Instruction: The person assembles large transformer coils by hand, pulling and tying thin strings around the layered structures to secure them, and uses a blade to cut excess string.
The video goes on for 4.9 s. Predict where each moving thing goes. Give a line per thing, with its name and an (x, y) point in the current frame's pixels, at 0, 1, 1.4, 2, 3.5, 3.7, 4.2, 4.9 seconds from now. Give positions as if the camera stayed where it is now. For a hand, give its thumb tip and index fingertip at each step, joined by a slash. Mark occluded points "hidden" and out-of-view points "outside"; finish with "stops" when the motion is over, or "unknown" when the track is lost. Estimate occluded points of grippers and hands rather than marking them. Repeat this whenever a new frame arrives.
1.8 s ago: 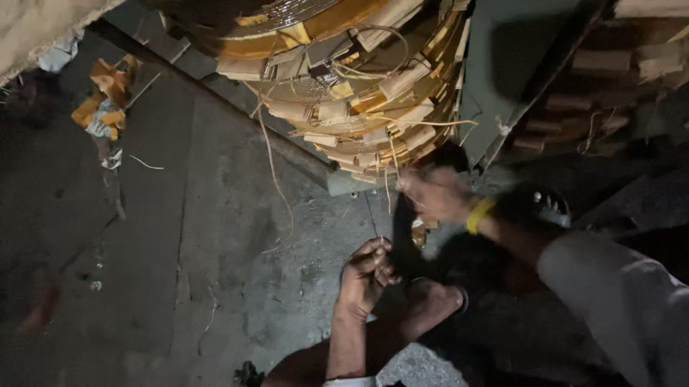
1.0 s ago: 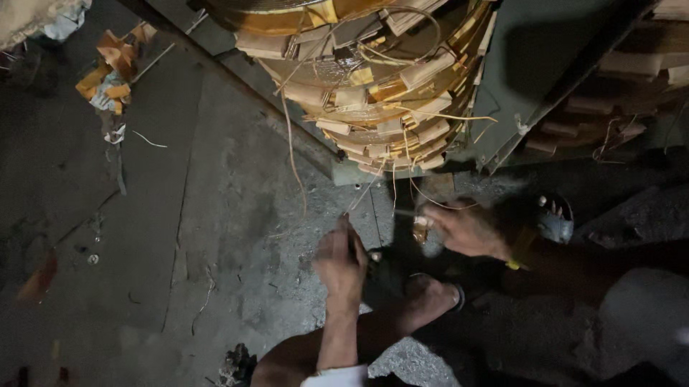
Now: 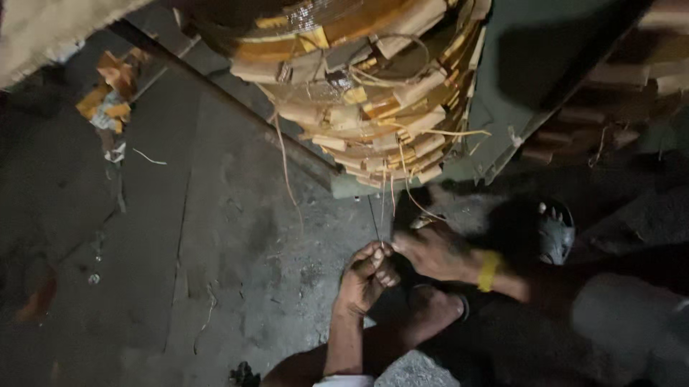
small metal blade: (390, 246) (394, 249) (397, 246) (403, 240) (458, 284) (437, 309) (418, 263) (392, 199)
thin copper wire lead: (383, 210) (379, 204) (375, 197) (385, 197) (392, 209) (384, 206) stops
thin copper wire lead: hidden hidden hidden hidden hidden hidden (360, 195) (380, 207)
left hand: (379, 248)/(387, 248) (377, 257)/(385, 248) (358, 234)/(365, 215) (369, 243)/(376, 235) (403, 257)/(414, 259) (382, 279)/(372, 282) (352, 210)/(351, 202) (376, 227)/(386, 227)
right hand: (405, 237)/(400, 229) (424, 240)/(410, 231) (418, 221)/(412, 207) (417, 243)/(412, 230) (494, 291)/(484, 277) (472, 322)/(475, 311) (516, 313)/(515, 303) (398, 214)/(393, 189)

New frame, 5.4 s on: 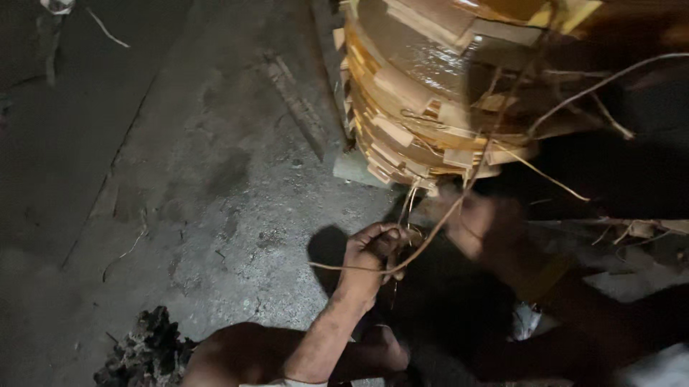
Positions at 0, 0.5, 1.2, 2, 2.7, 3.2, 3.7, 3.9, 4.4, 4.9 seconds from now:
small metal blade: (426, 190) (424, 189) (425, 184) (428, 179) (426, 178) (397, 237) (417, 189) (412, 197) (399, 220) (403, 217)
thin copper wire lead: (405, 206) (403, 205) (396, 195) (400, 177) (403, 185) (392, 195) (395, 185) (395, 188) (398, 198) (386, 188)
left hand: (394, 235)/(402, 237) (390, 231)/(397, 233) (383, 227)/(391, 229) (400, 192)/(404, 196) (397, 204)/(406, 206) (373, 247)/(379, 244) (400, 203)/(405, 210) (399, 211)/(403, 218) (388, 217)/(393, 225) (391, 219)/(395, 225)
right hand: (445, 215)/(441, 187) (433, 217)/(431, 196) (425, 231)/(423, 217) (445, 202)/(448, 191) (438, 209)/(444, 199) (422, 249)/(415, 222) (433, 214)/(437, 196) (439, 199)/(442, 201) (429, 219)/(430, 200) (429, 216)/(433, 212)

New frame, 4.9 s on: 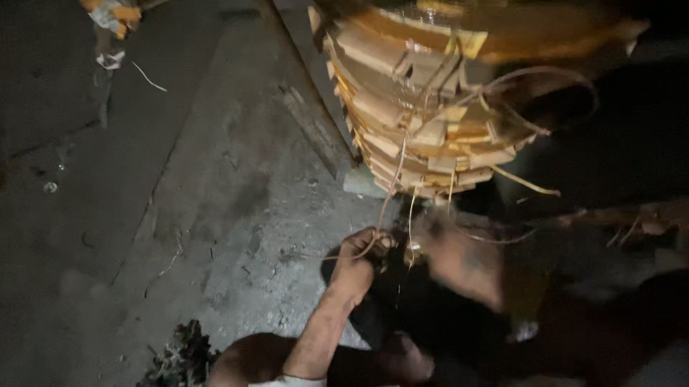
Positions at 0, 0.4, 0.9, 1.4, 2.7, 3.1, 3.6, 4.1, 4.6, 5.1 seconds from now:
small metal blade: (399, 239) (403, 237) hidden hidden (396, 236) (398, 238) (400, 240) (402, 243) (414, 219) (424, 199)
left hand: (389, 241)/(393, 246) (389, 242)/(392, 245) (386, 244)/(389, 247) (370, 260)/(375, 257) (381, 252)/(388, 246) (385, 251)/(396, 246) (386, 243)/(397, 238) (385, 249)/(388, 245) stops
right hand: (425, 236)/(430, 232) (425, 242)/(430, 225) (423, 236)/(420, 233) (435, 268)/(429, 254) (422, 246)/(425, 238) (423, 250)/(426, 240) (432, 247)/(434, 233) (423, 246)/(423, 226) (417, 243)/(415, 239) (432, 238)/(423, 216)

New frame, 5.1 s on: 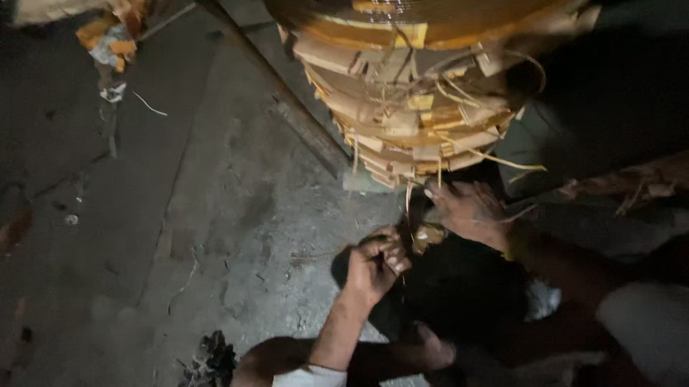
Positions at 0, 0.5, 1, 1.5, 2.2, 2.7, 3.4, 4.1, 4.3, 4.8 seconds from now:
small metal blade: (418, 187) (409, 224) (399, 265) (421, 210) hidden hidden hidden hidden (407, 188) (389, 251)
left hand: (384, 243)/(387, 237) (379, 244)/(382, 242) (366, 256)/(370, 243) (382, 238)/(379, 218) (378, 243)/(383, 239) (379, 239)/(392, 234) (381, 246)/(386, 241) (382, 251)/(385, 245) (380, 253)/(385, 248) (375, 258)/(377, 257)
right hand: (430, 225)/(419, 204) (428, 226)/(422, 208) (430, 272)/(424, 261) (441, 228)/(435, 206) (422, 226)/(414, 204) (414, 248)/(412, 217) (427, 220)/(434, 198) (418, 236)/(413, 208) (413, 232)/(413, 213) (418, 261)/(403, 244)

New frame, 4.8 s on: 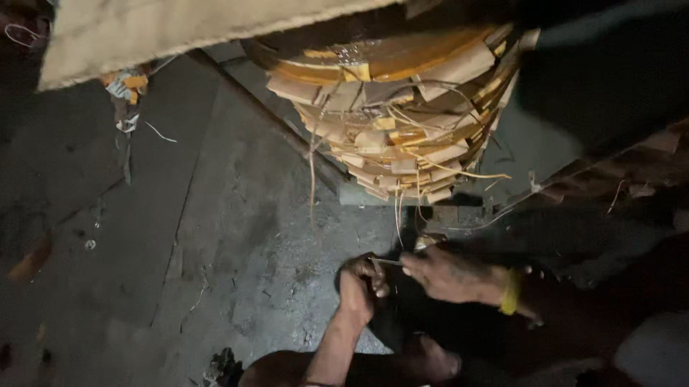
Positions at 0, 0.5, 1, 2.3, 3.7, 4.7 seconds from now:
small metal blade: (388, 261) (412, 244) (403, 207) hidden hidden (423, 234)
left hand: (374, 269)/(376, 268) (377, 254)/(370, 234) (370, 249)/(377, 245) (379, 253)/(381, 249) (382, 258)/(391, 256) (382, 269)/(373, 233)
right hand: (416, 270)/(400, 254) (426, 259)/(422, 239) (419, 228)/(416, 208) (408, 247)/(408, 236) (411, 241)/(420, 246) (451, 256)/(439, 227)

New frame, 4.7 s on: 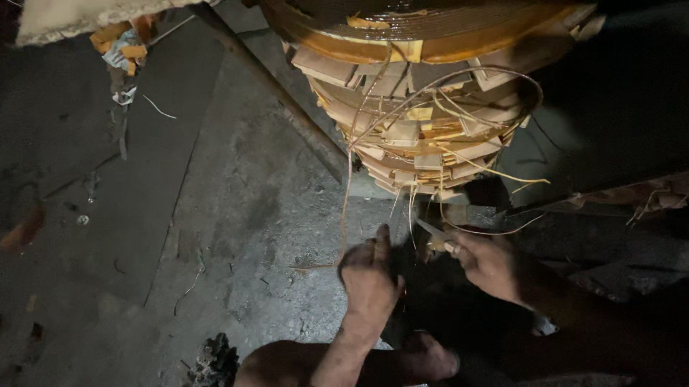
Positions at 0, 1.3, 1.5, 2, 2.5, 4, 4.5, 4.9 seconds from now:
small metal blade: (433, 230) hidden hidden hidden hidden (420, 224) (419, 215) (422, 197)
left hand: (390, 263)/(384, 225) (388, 244)/(393, 241) (390, 246)/(395, 243) (388, 241)/(394, 238) (395, 266)/(402, 269) (382, 245)/(377, 223) (393, 248)/(391, 225) (384, 246)/(396, 234)
right hand: (461, 255)/(450, 225) (427, 228)/(424, 216) (431, 232)/(420, 212) (429, 227)/(427, 215) (427, 239)/(420, 215) (439, 241)/(433, 217) (438, 233)/(435, 209) (446, 226)/(441, 202)

